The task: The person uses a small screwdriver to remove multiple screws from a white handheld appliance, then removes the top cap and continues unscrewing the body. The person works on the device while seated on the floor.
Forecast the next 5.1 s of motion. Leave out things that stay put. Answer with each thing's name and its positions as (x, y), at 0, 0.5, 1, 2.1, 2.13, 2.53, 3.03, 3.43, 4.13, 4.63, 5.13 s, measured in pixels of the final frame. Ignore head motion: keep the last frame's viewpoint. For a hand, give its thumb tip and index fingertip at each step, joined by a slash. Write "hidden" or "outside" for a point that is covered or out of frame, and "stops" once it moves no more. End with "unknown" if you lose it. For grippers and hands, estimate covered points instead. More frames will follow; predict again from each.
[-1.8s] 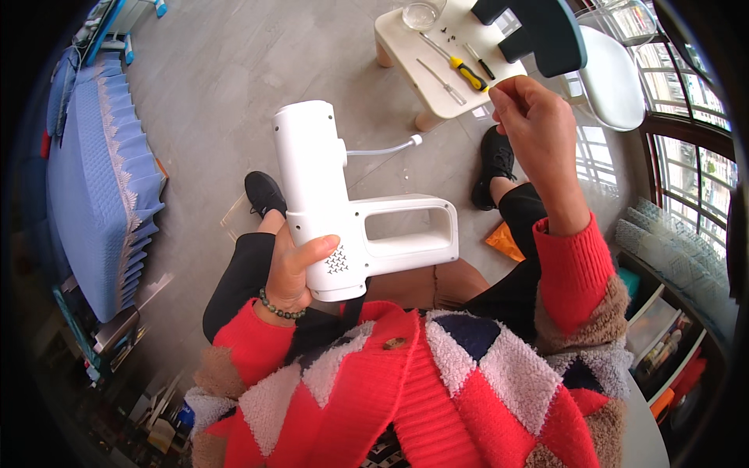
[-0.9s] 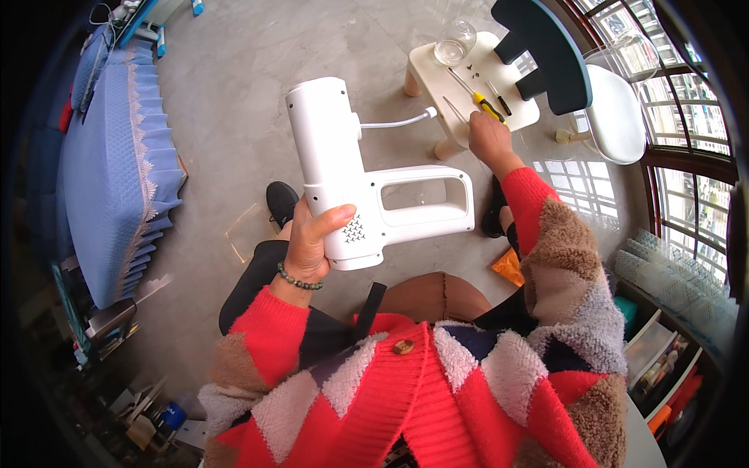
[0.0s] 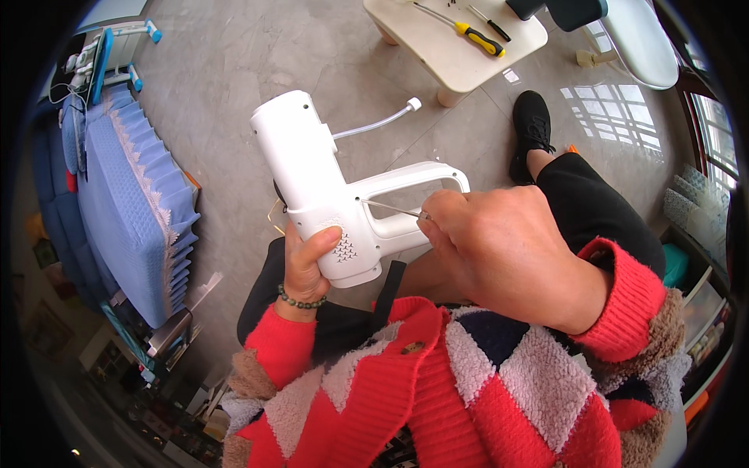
white handheld spray gun: (328, 197) (331, 197) (335, 195) (331, 188) (329, 187) (323, 182) (321, 181) (326, 181) (321, 176) (317, 173) (311, 179)
thin screwdriver with clear handle: (410, 213) (398, 216) (394, 219) (381, 208) (380, 208) (377, 203) (357, 212) (380, 200) (367, 199) (381, 192) (360, 210)
left hand: (333, 230)/(337, 193) (337, 229)/(339, 195) (354, 233)/(339, 196) (356, 220)/(329, 185) (355, 219)/(328, 183) (351, 213)/(323, 180) (348, 211)/(322, 177) (355, 216)/(320, 183) (350, 207)/(312, 176) (339, 199)/(318, 169) (326, 206)/(318, 171)
right hand: (436, 230)/(450, 224) (426, 237)/(434, 222) (423, 250)/(427, 234) (405, 203)/(417, 203) (403, 201)/(415, 204) (390, 187)/(399, 204) (397, 211)/(400, 203) (392, 192)/(401, 197) (389, 188)/(395, 187) (390, 179)/(395, 162) (400, 194)/(401, 184)

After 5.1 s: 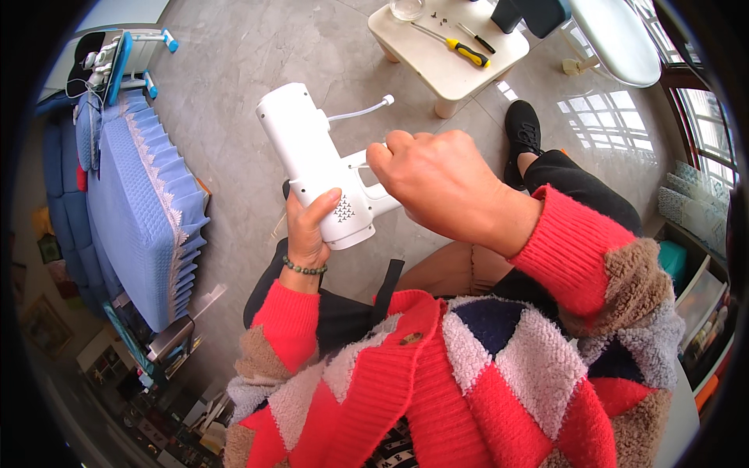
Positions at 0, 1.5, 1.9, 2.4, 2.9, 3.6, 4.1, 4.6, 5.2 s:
white handheld spray gun: (322, 171) (331, 177) (318, 156) (307, 159) (308, 148) (269, 105) (278, 97) (288, 98) (268, 127)
thin screwdriver with clear handle: (365, 166) hidden (367, 169) (352, 156) (368, 155) (318, 99) (339, 103) (348, 95) (331, 109)
left hand: (335, 192)/(328, 166) (345, 201)/(325, 172) (337, 189)/(298, 163) (326, 180)/(299, 155) (332, 178)/(291, 152) (291, 127)/(266, 104) (308, 134)/(263, 106) (316, 122)/(282, 100) (273, 153)/(277, 120)
right hand: (398, 175)/(399, 166) (392, 195)/(400, 189) (367, 158)/(382, 183) (385, 162)/(387, 156) (371, 146)/(379, 168) (335, 101)/(353, 96) (354, 109)/(355, 110) (356, 100)/(365, 104) (355, 120)/(369, 109)

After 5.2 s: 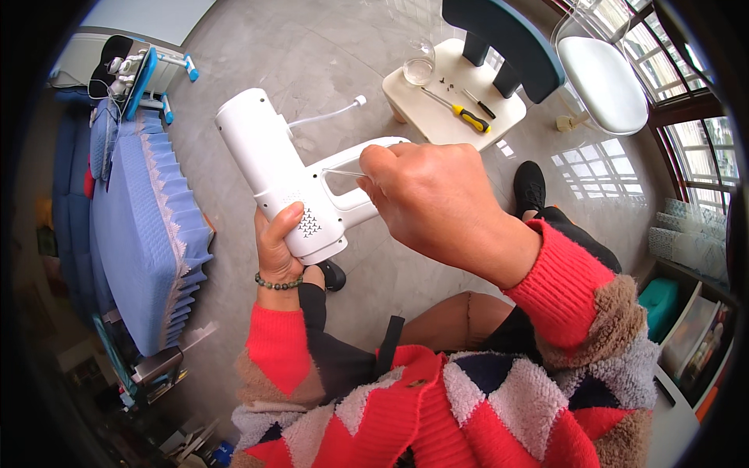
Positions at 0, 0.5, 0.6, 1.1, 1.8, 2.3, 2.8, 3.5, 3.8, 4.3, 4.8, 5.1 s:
white handheld spray gun: (290, 180) (297, 198) (301, 204) (316, 215) (318, 219) (323, 219) (328, 220) (325, 217) (322, 206) (321, 203) (325, 194) (332, 194)
thin screwdriver with clear handle: (355, 174) (350, 191) (348, 199) hidden hidden hidden hidden (371, 226) (373, 218) (360, 210) hidden hidden
left hand: (294, 205)/(298, 174) (301, 218)/(299, 191) (306, 224)/(304, 196) (317, 236)/(321, 214) (320, 240)/(323, 217) (327, 243)/(326, 216) (332, 241)/(332, 217) (345, 246)/(323, 215) (345, 238)/(313, 208) (342, 232)/(312, 203) (338, 219)/(308, 192) (341, 211)/(331, 190)
right hand: (375, 186)/(388, 178) (383, 206)/(386, 200) (382, 209)/(384, 202) (405, 226)/(403, 221) (395, 236)/(395, 234) (394, 242)/(394, 240) (385, 240)/(391, 239) (384, 238)/(389, 235) (381, 220)/(383, 236) (383, 229)/(388, 227) (360, 204)/(372, 217) (372, 212)/(378, 193)

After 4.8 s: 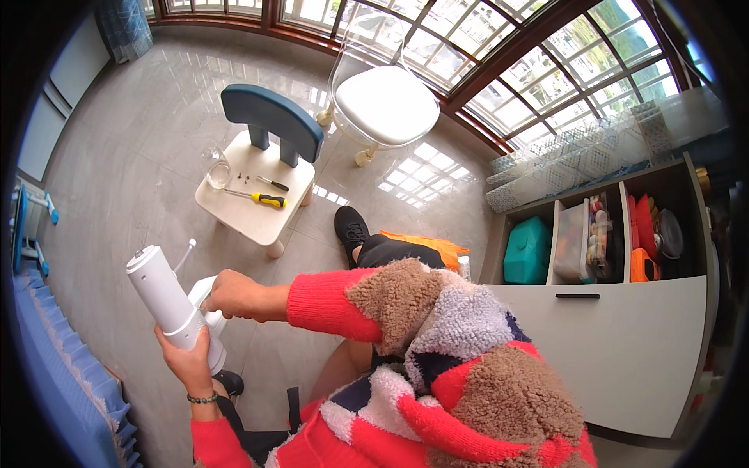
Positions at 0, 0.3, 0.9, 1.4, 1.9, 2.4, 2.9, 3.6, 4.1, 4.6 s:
thin screwdriver with clear handle: hidden hidden hidden hidden hidden (217, 304) (197, 301) (213, 302) (210, 298) (208, 298)
left hand: (199, 328)/(169, 314) (199, 321)/(186, 307) (199, 326)/(188, 309) (205, 330)/(176, 314) (193, 325)/(169, 311) (206, 329)/(169, 315) (192, 322)/(171, 305) (200, 323)/(162, 311) (199, 319)/(181, 307) (185, 336)/(183, 312)
right hand: (207, 309)/(220, 316) (218, 312)/(216, 296) (222, 311)/(224, 308) (230, 314)/(234, 315) (221, 307)/(225, 301) (217, 297)/(230, 308) (218, 298)/(222, 296) (214, 294)/(225, 310) (219, 299)/(227, 292) (233, 301)/(230, 294)

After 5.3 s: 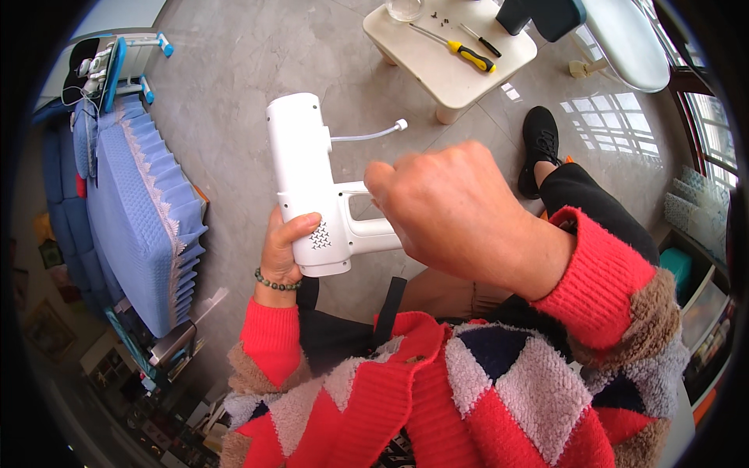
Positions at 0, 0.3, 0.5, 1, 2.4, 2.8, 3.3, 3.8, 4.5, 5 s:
white handheld spray gun: (316, 191) (324, 198) (326, 199) (335, 200) (313, 183) (310, 174) (323, 179) (308, 164) (310, 148) (270, 155)
thin screwdriver with clear handle: (361, 189) (364, 202) (367, 204) hidden (375, 198) (364, 179) (372, 186) (374, 160) (367, 154) (429, 66)
left hand: (314, 215)/(323, 187) (323, 222)/(332, 195) (324, 223)/(334, 196) (336, 227)/(340, 197) (345, 223)/(306, 189) (336, 204)/(310, 173) (351, 216)/(312, 182) (331, 186)/(307, 160) (334, 179)/(298, 154) (262, 172)/(279, 147)
right hand: (401, 202)/(399, 191) (402, 217)/(402, 211) (405, 216)/(400, 205) (402, 227)/(403, 223) (383, 191)/(389, 218) (383, 193)/(387, 181) (387, 194)/(395, 197) (368, 166)/(381, 158) (371, 153)/(385, 172) (443, 80)/(446, 82)

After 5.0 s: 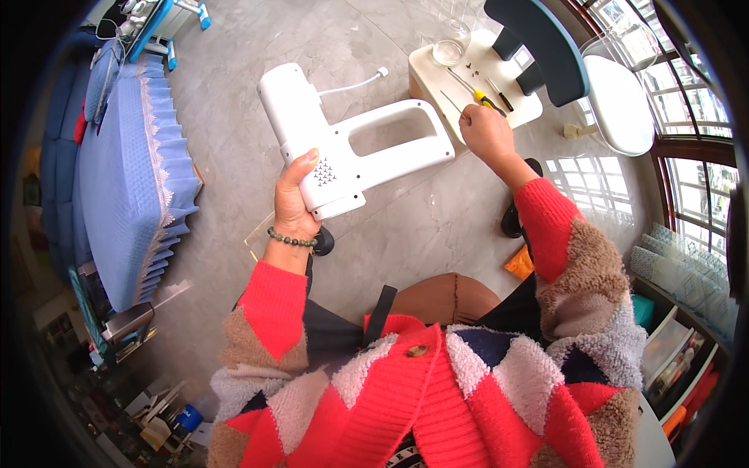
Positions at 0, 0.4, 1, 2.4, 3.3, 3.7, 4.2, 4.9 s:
white handheld spray gun: (318, 143) (326, 147) (324, 208) (349, 175) (315, 118) (323, 124) (327, 126) (368, 173)
thin screwdriver with clear handle: (456, 108) (459, 116) (466, 121) stops
left hand: (311, 154)/(324, 139) (324, 170)/(327, 142) (314, 223)/(328, 205) (333, 206)/(335, 190) (314, 150)/(321, 144) (321, 156)/(329, 152) (325, 158)/(331, 153) (357, 216)/(362, 195)
right hand: (466, 121)/(466, 123) (474, 129)/(472, 125) (415, 220)/(409, 213) (405, 236)/(401, 212) (491, 78)/(489, 76) (477, 79)/(481, 79) (479, 77)/(483, 78) (398, 232)/(406, 233)

